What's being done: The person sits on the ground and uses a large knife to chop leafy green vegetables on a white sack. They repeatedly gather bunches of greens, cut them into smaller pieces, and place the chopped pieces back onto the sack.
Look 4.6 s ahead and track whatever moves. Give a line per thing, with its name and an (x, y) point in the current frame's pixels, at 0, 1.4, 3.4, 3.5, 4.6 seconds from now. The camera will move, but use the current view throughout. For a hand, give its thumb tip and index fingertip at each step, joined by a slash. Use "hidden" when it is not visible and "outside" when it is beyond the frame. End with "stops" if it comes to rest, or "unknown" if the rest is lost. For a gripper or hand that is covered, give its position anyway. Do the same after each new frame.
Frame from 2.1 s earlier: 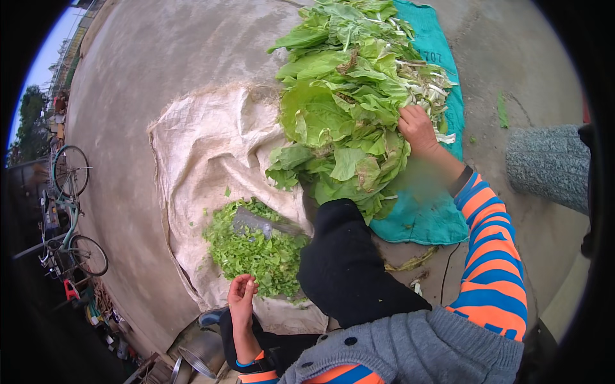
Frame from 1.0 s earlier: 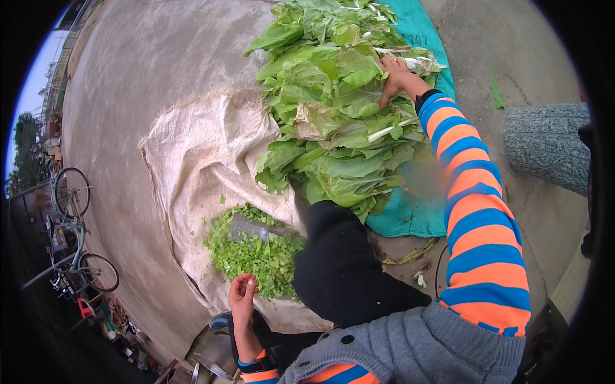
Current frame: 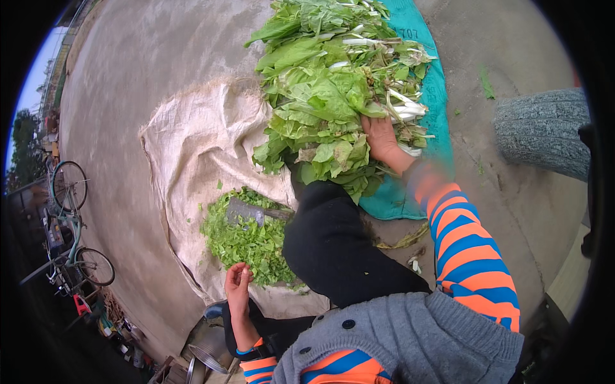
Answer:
large bunch of white-stemmed greens: (348, 104) (418, 53) (263, 268) (263, 269) (269, 265)
brown straw tie: hidden hidden (250, 246) (250, 246) (258, 183)
left hand: (246, 269)/(244, 264) (244, 287)/(241, 282) (261, 261)/(240, 258) (262, 260)/(241, 258) (283, 256)/(250, 257)
right hand: (369, 138)/(365, 111) (430, 68)/(422, 66) (273, 262)/(256, 271) (270, 262)/(253, 269) (259, 192)/(253, 179)

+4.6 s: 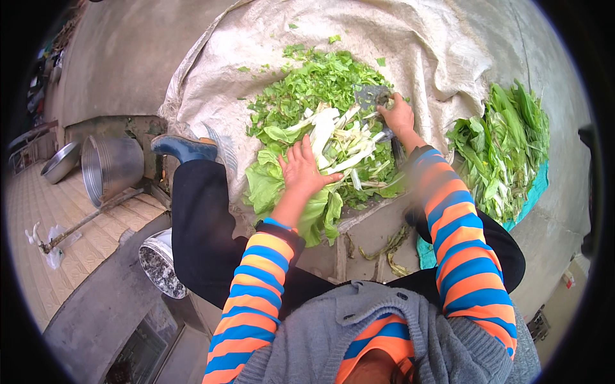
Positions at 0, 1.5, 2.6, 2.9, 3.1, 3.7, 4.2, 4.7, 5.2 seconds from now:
large bunch of white-stemmed greens: (312, 168) (311, 167) (306, 159) (303, 166) (301, 169) (297, 169) (303, 166) (308, 164) (307, 211)
bunch of greens with yellow flower: hidden hidden (469, 204) (469, 204) (466, 199) (458, 200) (472, 202) (531, 218) (427, 218)
brown straw tie: (381, 101) (450, 49) (410, 292) stops
left hand: (339, 179)/(302, 135) (325, 159)/(296, 136) (307, 149)/(273, 122) (308, 168)/(271, 130) (309, 179)/(272, 136) (302, 180)/(268, 137) unknown
right hand: (381, 109)/(390, 97) (467, 34)/(463, 40) (425, 284)/(426, 275) (444, 229)/(471, 213) (443, 200)/(477, 182) (435, 211)/(456, 192) (470, 215)/(479, 211) (526, 221)/(532, 213) (472, 206)/(485, 190)

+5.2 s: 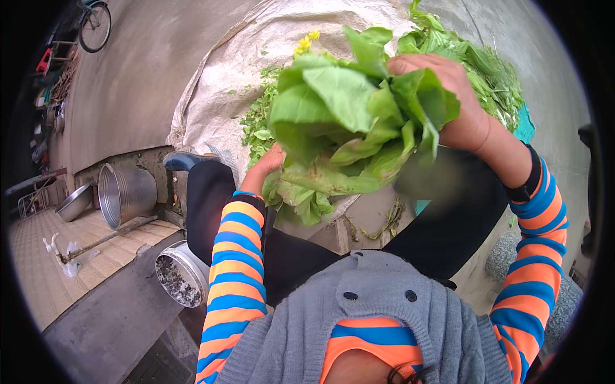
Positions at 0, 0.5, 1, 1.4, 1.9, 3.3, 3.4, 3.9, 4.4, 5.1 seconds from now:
large bunch of white-stemmed greens: (303, 197) (293, 173) (294, 169) (298, 164) (290, 160) (282, 156) (285, 156) (287, 156) (291, 157) (299, 159)
bunch of greens with yellow flower: (354, 115) (308, 149) (309, 149) (311, 154) (301, 157) (293, 154) (295, 154) (296, 155) (301, 154) (309, 153)
withered yellow-brown leaf: (447, 160) (447, 160) (447, 160) (447, 160) (447, 160) (465, 167) (477, 171) (416, 249) (416, 249) hidden
left hand: (298, 150)/(286, 134) (325, 160)/(291, 135) (322, 155)/(287, 136) (314, 155)/(281, 133) (299, 155)/(265, 131) (297, 154)/(259, 130) stops
right hand: (406, 111)/(397, 87) (299, 180)/(288, 175) (315, 181)/(296, 182) (463, 143)/(454, 133) (432, 213)/(435, 208) (465, 178)/(465, 174) (476, 182)/(475, 177) (424, 235)/(429, 229) (423, 209)/(426, 208) (488, 204)/(494, 191)

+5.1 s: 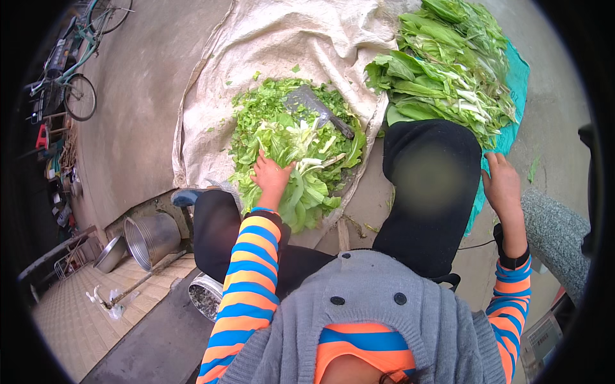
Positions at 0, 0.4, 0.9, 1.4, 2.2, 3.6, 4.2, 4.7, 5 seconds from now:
large steel cleaver: (312, 106) (312, 106) (312, 106) (312, 106) (312, 106) (312, 106) (314, 105) (316, 103) (300, 103)
bunch of greens with yellow flower: (293, 165) (291, 163) (294, 163) (288, 171) (283, 171) (292, 169) (289, 173) stops
left hand: (293, 165)/(259, 152) (312, 160)/(269, 151) (304, 175)/(273, 151) (287, 175)/(263, 151) (286, 169)/(261, 146) (289, 169)/(261, 145) (307, 175)/(273, 154) (332, 183)/(288, 159) (325, 181)/(294, 157)
right hand: (485, 173)/(489, 156) (274, 323)/(245, 310) (349, 178)/(349, 170) (361, 168)/(352, 167) (283, 180)/(287, 175) (344, 155)/(348, 155) (355, 137)/(355, 123) (349, 129)/(350, 115) (316, 111)/(313, 102)

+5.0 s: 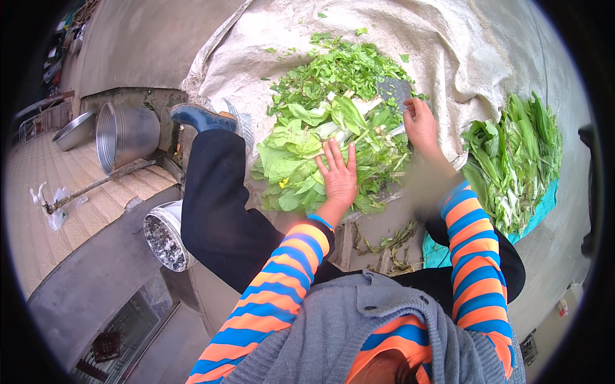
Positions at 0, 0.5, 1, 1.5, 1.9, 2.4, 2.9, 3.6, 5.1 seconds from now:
left hand: (359, 182)/(349, 141) (357, 176)/(359, 147) (356, 174)/(362, 147) (357, 174)/(363, 148) (356, 175)/(363, 147) (357, 174)/(364, 148) (357, 174)/(364, 148) (358, 174)/(365, 147) (357, 176)/(350, 134)
right hand: (401, 114)/(403, 104) (327, 94)/(339, 92) (354, 55)/(357, 54) (356, 90)/(356, 86) (364, 71)/(367, 71) (382, 57)/(384, 63) (364, 63)/(366, 70) (346, 63)/(347, 66) (420, 181)/(420, 182)

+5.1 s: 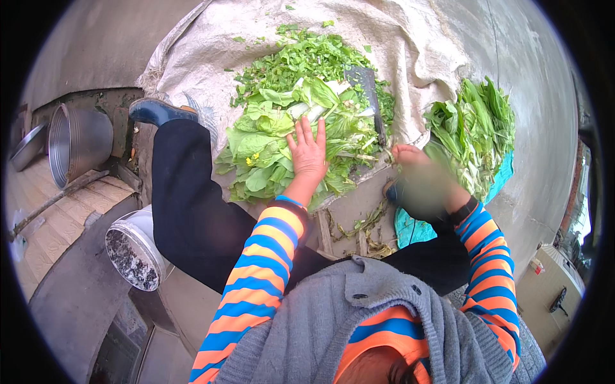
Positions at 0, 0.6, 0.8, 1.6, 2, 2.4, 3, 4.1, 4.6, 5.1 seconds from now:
large steel cleaver: (366, 94) (361, 93) (357, 92) (363, 93) (363, 94) (361, 93) (371, 62) (327, 79) (323, 64) (305, 81)
bunch of greens with yellow flower: (298, 144) (304, 131) (302, 128) (302, 130) (303, 135) (306, 137) (303, 136) (297, 143) (295, 144) (294, 147)
left hand: (327, 161)/(320, 118) (296, 138)/(286, 93) (293, 136)/(280, 91) (296, 139)/(280, 92) (304, 142)/(284, 98) (307, 144)/(286, 100) (310, 143)/(292, 99) (311, 147)/(295, 105) stops
right hand: (394, 154)/(395, 155) (374, 140)/(380, 130) (370, 130)/(378, 122) (381, 122)/(382, 121) (378, 141)/(383, 134) (374, 130)/(377, 124) (377, 116)/(384, 110) (350, 105)/(358, 106) (345, 94)/(353, 93) (335, 93)/(341, 91)

